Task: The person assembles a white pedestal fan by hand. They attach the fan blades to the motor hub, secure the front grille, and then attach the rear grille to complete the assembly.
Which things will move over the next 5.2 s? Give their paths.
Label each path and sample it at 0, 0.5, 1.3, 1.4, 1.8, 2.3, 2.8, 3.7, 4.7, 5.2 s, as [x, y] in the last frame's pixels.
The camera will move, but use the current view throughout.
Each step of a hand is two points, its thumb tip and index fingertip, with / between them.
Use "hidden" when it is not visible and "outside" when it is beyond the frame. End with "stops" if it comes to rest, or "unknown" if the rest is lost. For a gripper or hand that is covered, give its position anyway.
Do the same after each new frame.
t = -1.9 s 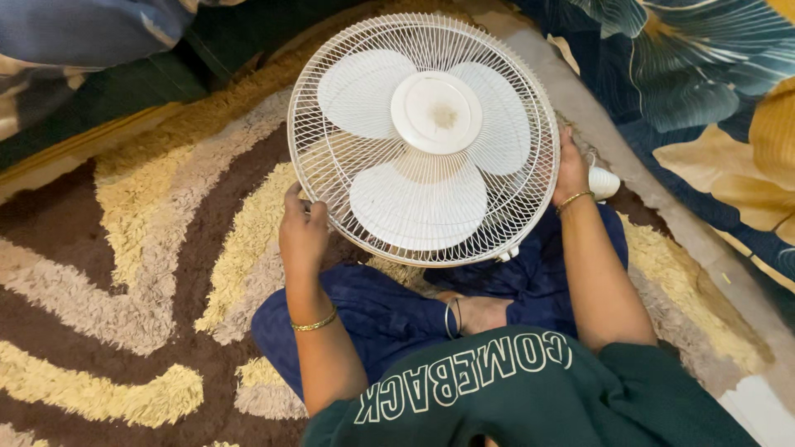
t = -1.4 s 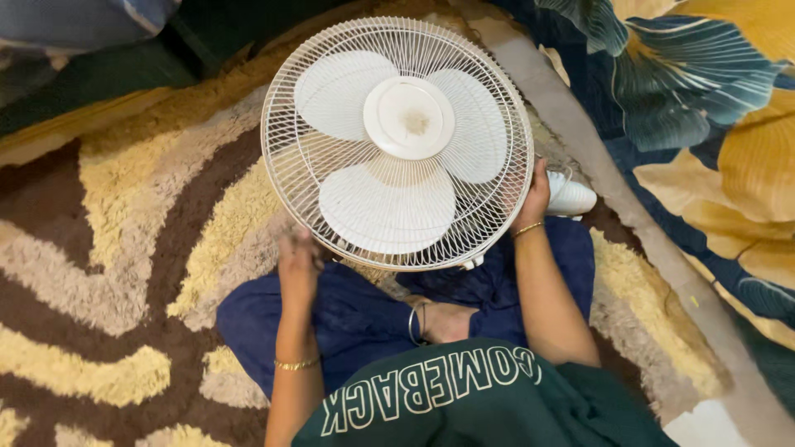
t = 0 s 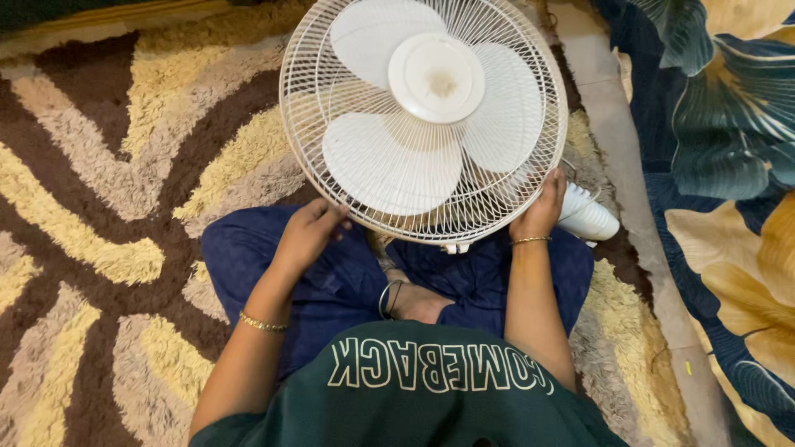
left hand: [344, 208]/[344, 219] [339, 198]/[345, 206] [337, 200]/[342, 207] [337, 199]/[340, 207] [326, 190]/[331, 206] [315, 177]/[325, 195] [314, 180]/[316, 203] [301, 158]/[298, 156] [299, 148]/[280, 125] [288, 152]/[275, 129]
right hand: [557, 172]/[549, 158] [555, 176]/[547, 163] [555, 177]/[548, 161] [554, 177]/[548, 163] [554, 177]/[547, 165] [553, 178]/[550, 161] [556, 173]/[551, 164] [551, 175]/[551, 162] [594, 123]/[559, 122] [589, 130]/[564, 114]

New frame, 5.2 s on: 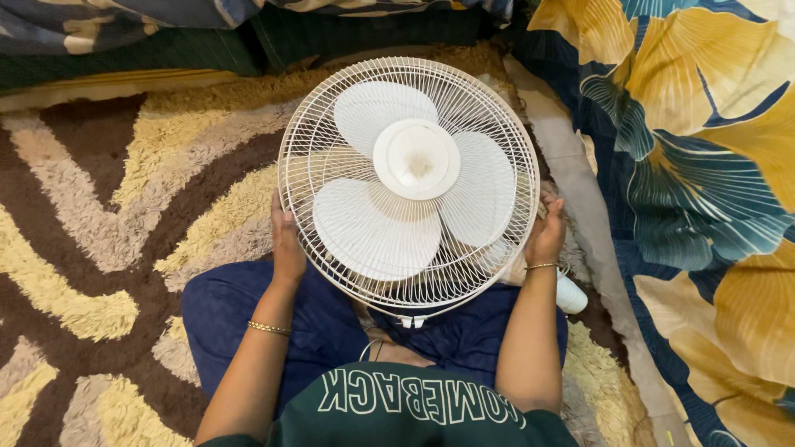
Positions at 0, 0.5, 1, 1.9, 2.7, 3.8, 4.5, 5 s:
white front fan grille with rim: [414, 173] [416, 170] [416, 170] [427, 163] [423, 169] [430, 166] stops
left hand: [288, 210]/[277, 188] [291, 200]/[279, 174] [290, 200]/[275, 173] [293, 193]/[279, 164] [293, 195]/[281, 169] [320, 194]/[288, 161] stops
right hand: [564, 200]/[542, 184] [565, 205]/[544, 180] [570, 214]/[555, 176] [571, 217]/[573, 172] [548, 197]/[561, 171] [551, 206]/[569, 178] [554, 194]/[533, 183] [558, 198]/[529, 189]

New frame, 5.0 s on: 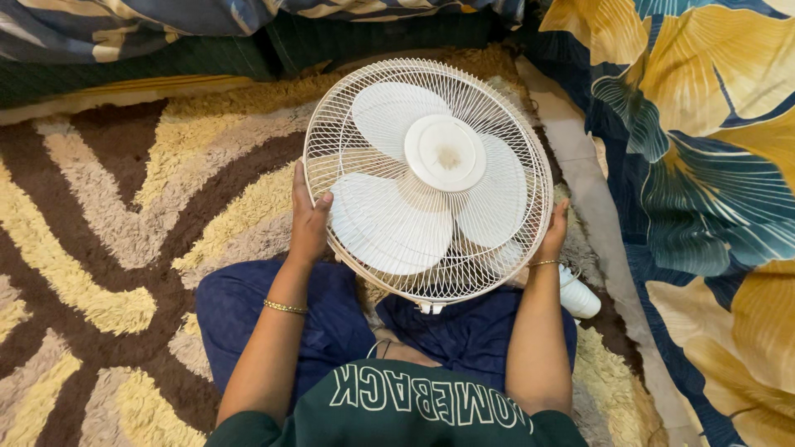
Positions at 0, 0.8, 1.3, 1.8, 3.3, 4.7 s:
left hand: [331, 192]/[299, 162] [321, 199]/[306, 175] [327, 194]/[305, 178] [320, 198]/[297, 183] [309, 183]/[299, 173] [302, 190]/[288, 176]
right hand: [567, 201]/[537, 192] [565, 205]/[551, 204] [559, 204]/[545, 206] [554, 203]/[541, 202] stops

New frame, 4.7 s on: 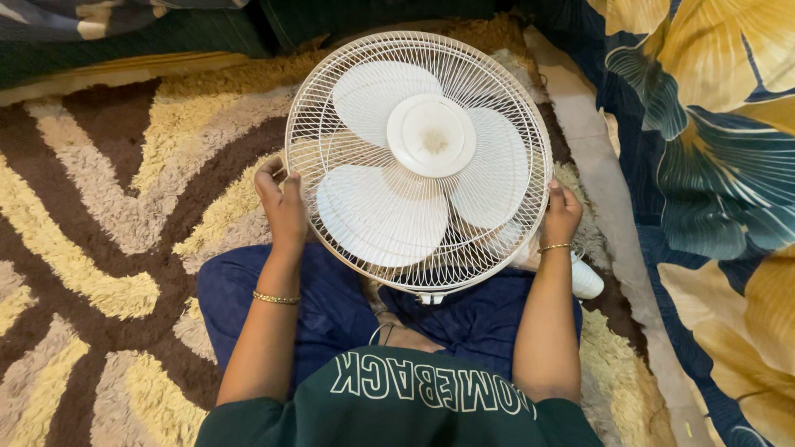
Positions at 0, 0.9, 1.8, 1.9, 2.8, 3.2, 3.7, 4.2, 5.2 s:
left hand: [293, 175]/[279, 160] [290, 187]/[283, 157] [335, 239]/[336, 240] [338, 239]/[340, 236] [333, 234]/[332, 228] [329, 228]/[327, 225] [324, 222]/[312, 222] [320, 219]/[309, 223] [349, 215]/[317, 187]
right hand: [555, 185]/[547, 181] [561, 183]/[548, 176] [562, 187]/[549, 181] [562, 187]/[549, 181] [567, 187]/[552, 181] stops

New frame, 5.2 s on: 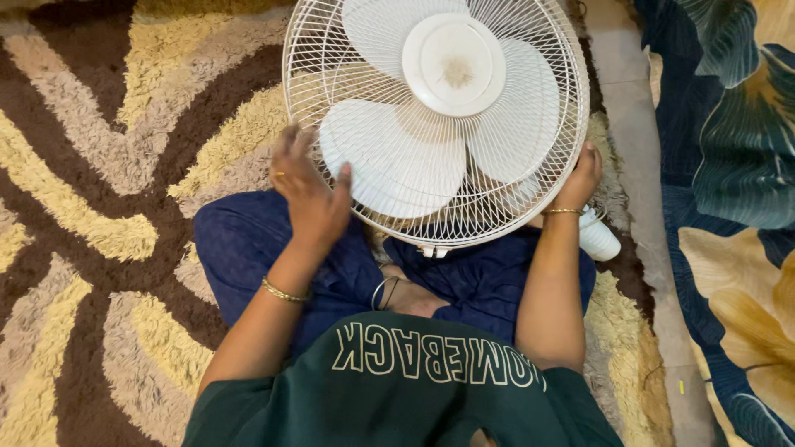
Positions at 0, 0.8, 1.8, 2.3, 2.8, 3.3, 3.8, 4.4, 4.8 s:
white front fan grille with rim: [445, 82] [442, 94] [442, 90] [440, 91] [441, 96] [445, 91] [446, 94] [443, 99] [446, 106]
white fan body with blades and rear grille: [436, 104] [432, 111] [436, 108] [437, 114] [435, 118] [439, 115] [442, 116] [427, 118] [432, 122]
left hand: [346, 165]/[309, 131] [446, 188]/[436, 147] [456, 167]/[446, 125] [457, 174]/[463, 124] [410, 247]/[441, 195] [414, 238]/[426, 194] [409, 219]/[412, 181] [292, 94]/[292, 74] [292, 102]/[292, 79]
right hand: [592, 143]/[573, 135] [587, 141]/[571, 131] [565, 185]/[545, 157] [545, 207]/[523, 178] [547, 210]/[519, 182] [547, 208]/[524, 187] [551, 206]/[532, 184] [548, 196]/[532, 177] [547, 194]/[534, 178]

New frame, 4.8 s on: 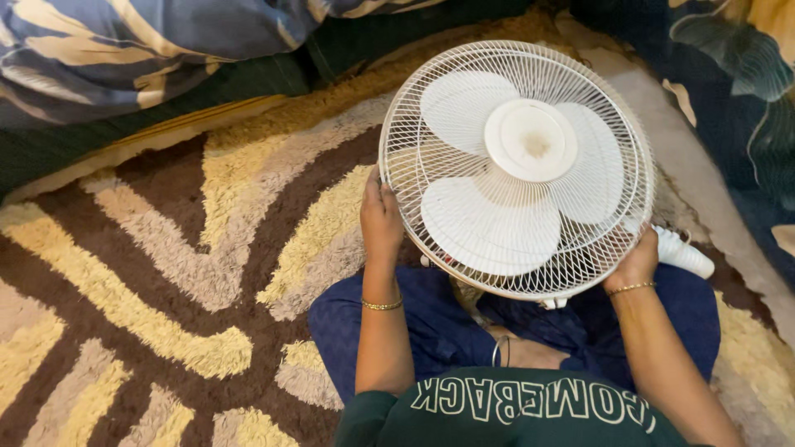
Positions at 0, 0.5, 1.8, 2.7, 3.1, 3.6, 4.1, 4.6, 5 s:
white front fan grille with rim: [523, 156] [523, 163] [521, 168] [509, 173] [503, 169] [509, 187] [578, 186] [421, 175] [310, 196]
white fan body with blades and rear grille: [512, 174] [515, 181] [511, 180] [504, 185] [500, 184] [493, 187] [512, 160] [515, 157] [541, 151]
left hand: [385, 185]/[378, 165] [382, 184]/[383, 191] [377, 187]/[390, 191] [367, 182]/[374, 179] [376, 203]/[379, 198] [392, 261]/[399, 220] [428, 303]/[449, 244] [329, 351]/[323, 300] [252, 392]/[237, 354]
right hand: [638, 215]/[618, 204] [654, 211]/[633, 203] [626, 168]/[637, 158] [641, 197]/[618, 193] [626, 203]/[609, 202] [646, 211]/[629, 201] [734, 220]/[678, 185] [614, 230]/[595, 221] [632, 234]/[623, 213]

